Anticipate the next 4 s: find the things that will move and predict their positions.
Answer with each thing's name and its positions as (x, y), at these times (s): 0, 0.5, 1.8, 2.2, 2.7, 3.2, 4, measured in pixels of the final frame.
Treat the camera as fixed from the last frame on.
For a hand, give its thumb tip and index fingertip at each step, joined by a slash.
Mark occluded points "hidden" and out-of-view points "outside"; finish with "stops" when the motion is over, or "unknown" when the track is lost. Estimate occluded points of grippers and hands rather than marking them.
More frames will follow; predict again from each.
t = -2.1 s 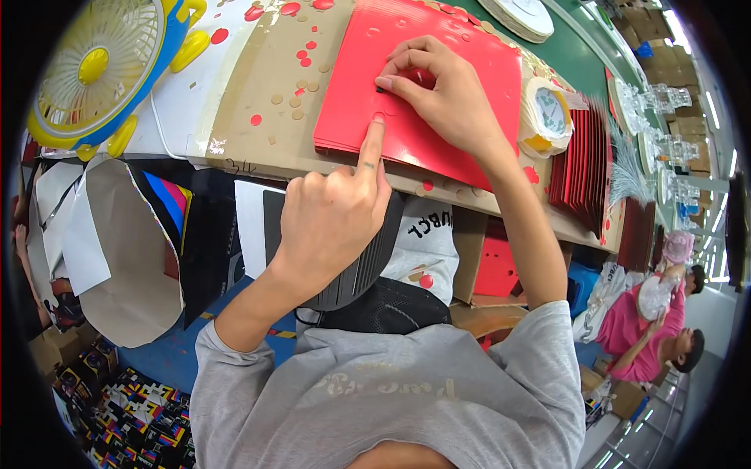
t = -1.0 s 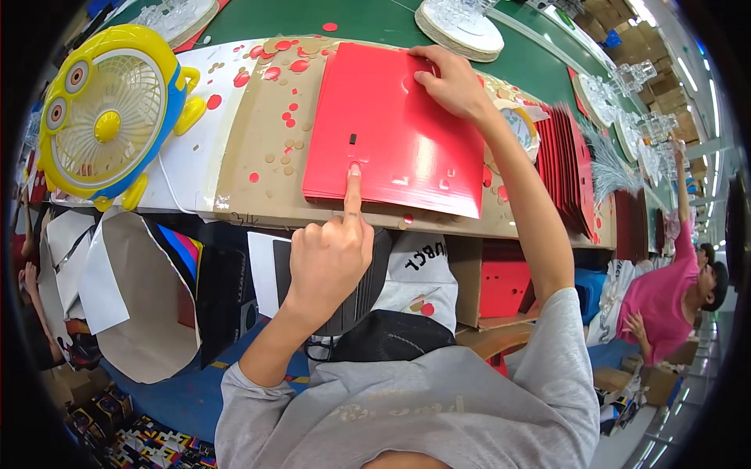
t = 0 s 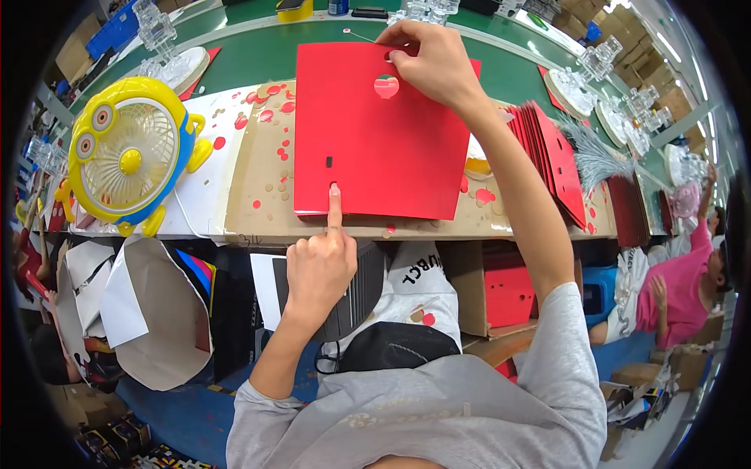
red cardboard sheet with holes: (383, 131) (464, 113) (543, 164) (540, 159) (562, 164) stops
black foam strip sheet with white backing: (329, 293) (346, 301) (391, 318) (393, 329) (388, 324) (378, 318) (325, 287)
small black foam piece: (329, 162) (419, 120) (542, 170) (539, 162) hidden hidden hidden
small black foam piece: hidden hidden hidden hidden hidden (383, 337) (337, 164)
left hand: (341, 235)/(330, 186) (320, 267)/(337, 229) (378, 267)/(393, 251) (373, 270)/(384, 256) (375, 246)/(378, 233) (383, 250)/(384, 235) (352, 236)/(337, 193)
right hand: (393, 52)/(384, 38) (503, 19)/(499, 27) (581, 196)/(578, 197) (572, 198)/(576, 197) (420, 320)/(418, 298) (389, 340)/(390, 329) (346, 161)/(347, 154)

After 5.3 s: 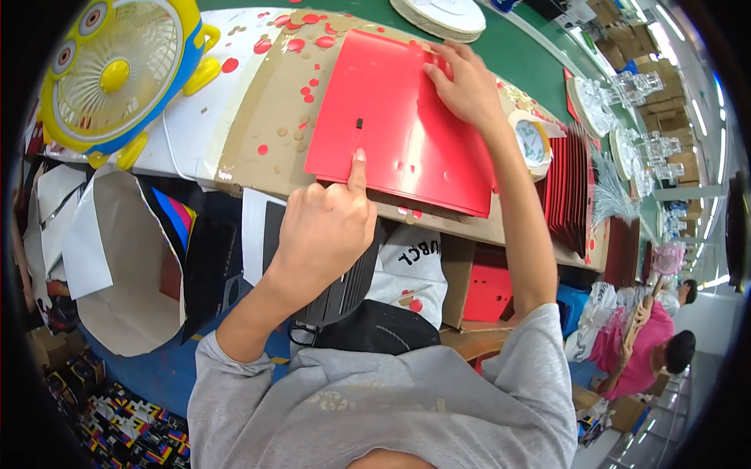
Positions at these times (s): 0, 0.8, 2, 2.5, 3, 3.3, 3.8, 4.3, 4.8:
red cardboard sheet with holes: (405, 123) (410, 102) (580, 169) (545, 172) (571, 175) (587, 196) stops
black foam strip sheet with white backing: (323, 264) (323, 264) (352, 325) (386, 318) (402, 337) (399, 305) (401, 297) (399, 311) (395, 312)
small black foam piece: (359, 123) (362, 122) (603, 189) (566, 191) hidden hidden hidden hidden hidden
small black foam piece: hidden hidden hidden hidden hidden hidden hidden (381, 361) (416, 349)
left hand: (359, 200)/(356, 153) (350, 204)/(350, 151) (327, 265)/(353, 241) (391, 252)/(396, 251) (394, 263)/(411, 246) (409, 242)/(421, 214) (398, 216)/(407, 197) (401, 249)/(402, 220) (380, 236)/(380, 193)
right hand: (421, 64)/(435, 40) (442, 34)/(455, 25) (628, 138)/(618, 129) (572, 138)/(570, 137) (588, 165)/(588, 154) (381, 366)/(381, 334) (393, 348)/(395, 337) (383, 360)/(388, 350) (413, 333)/(424, 323)

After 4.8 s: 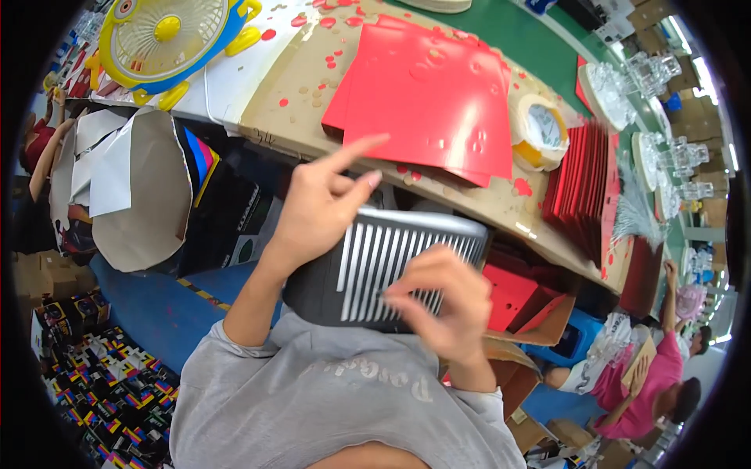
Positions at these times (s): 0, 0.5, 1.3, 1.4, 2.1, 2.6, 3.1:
red cardboard sheet with holes: (428, 100) (428, 100) (428, 100) (431, 103) (435, 103) (445, 91) (584, 82)
black foam strip sheet with white backing: (381, 270) (323, 220) (323, 220) (323, 220) (323, 220) (323, 220) (334, 270)
small black foam piece: (383, 297) (389, 103) (392, 109) (392, 109) (392, 109) (391, 105) (593, 104)
left hand: (377, 185)/(385, 145) (362, 173)/(365, 119) (383, 182)/(398, 137) (384, 182)/(399, 137) (381, 184)/(390, 139) (383, 181)/(392, 138) (313, 208)/(338, 179)
right hand: (388, 284)/(400, 272) (396, 102)/(405, 99) (436, 61)/(444, 25) (445, 62)/(450, 31) (442, 62)/(444, 35) (461, 23)/(465, 15) (662, 26)/(654, 11)

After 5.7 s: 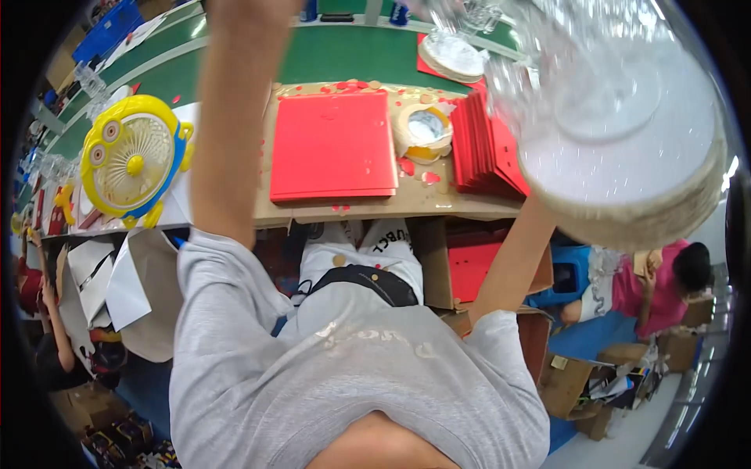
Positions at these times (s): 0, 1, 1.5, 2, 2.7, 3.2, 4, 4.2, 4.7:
yellowish tape roll: (424, 131) (411, 126) (421, 109) (435, 192) (371, 252) (353, 283) (355, 276) (354, 272) (356, 287)
clear crystal ornament with round white base: (610, 123) (636, 239) (659, 252) (631, 304) (584, 363) (589, 312) (575, 299) (574, 308) (525, 317)
right hand: (593, 121)/(570, 78) (587, 253)/(606, 247) (634, 253)/(649, 234) unknown

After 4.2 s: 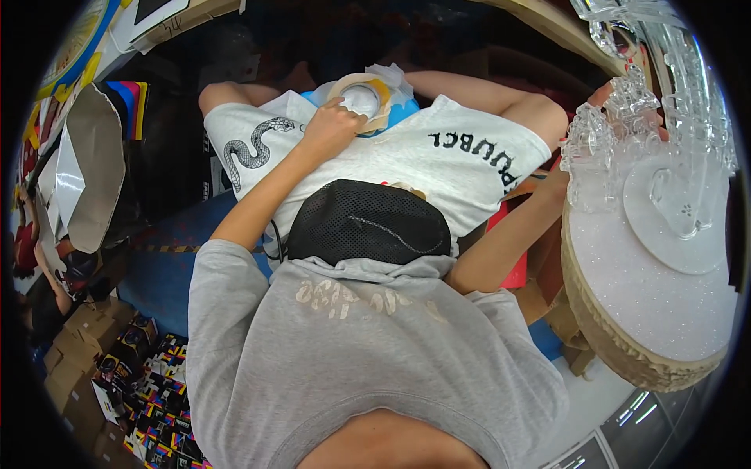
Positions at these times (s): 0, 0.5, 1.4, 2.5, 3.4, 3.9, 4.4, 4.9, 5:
clear crystal ornament with round white base: (657, 223) (596, 206) (395, 113) (380, 69) (380, 69) (365, 64) (331, 67) (320, 65) (327, 68)
left hand: (356, 129)/(361, 120) (347, 130)/(347, 114) (305, 75)/(315, 7) (324, 201)/(305, 195) (288, 177)/(289, 167) (278, 199)/(287, 199) (375, 236)/(376, 239) (376, 225)/(378, 225) (376, 220)/(379, 216)
right hand: (601, 215)/(591, 181) (589, 223)/(576, 187) (508, 88)/(506, 61) (348, 184)/(309, 137) (468, 119)/(445, 71) (458, 126)/(462, 64) (437, 111)/(435, 63) (410, 112)/(385, 72) (389, 148)/(378, 85)

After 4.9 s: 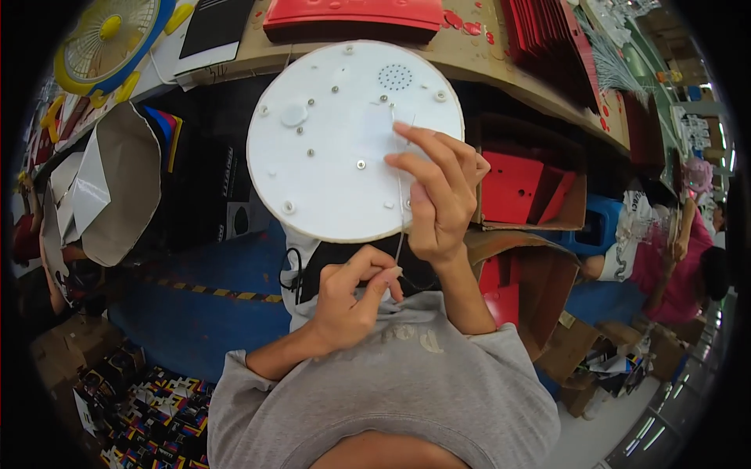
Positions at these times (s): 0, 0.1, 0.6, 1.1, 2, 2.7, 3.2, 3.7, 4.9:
red cardboard sheet with holes: (582, 53) (582, 53) (582, 53) (582, 53) (582, 53) (586, 36) (572, 22) (684, 74) (399, 146)
clear crystal ornament with round white base: (354, 141) (358, 143) (365, 134) (362, 139) (394, 162) (401, 152) (406, 151) (399, 147) (397, 143)
left hand: (389, 272)/(391, 272) (388, 269)/(390, 266) (356, 248)/(386, 252) (350, 215)/(341, 270) (301, 184)/(287, 226) (308, 197)/(311, 223) (315, 198)/(324, 221) (313, 192)/(329, 211) (305, 196)/(315, 190)
right hand: (423, 185)/(406, 153) (408, 212)/(398, 162) (349, 221)/(387, 173) (414, 103)/(410, 66) (380, 230)/(373, 189) (597, 69)/(603, 63) (567, 34)/(582, 41) unknown

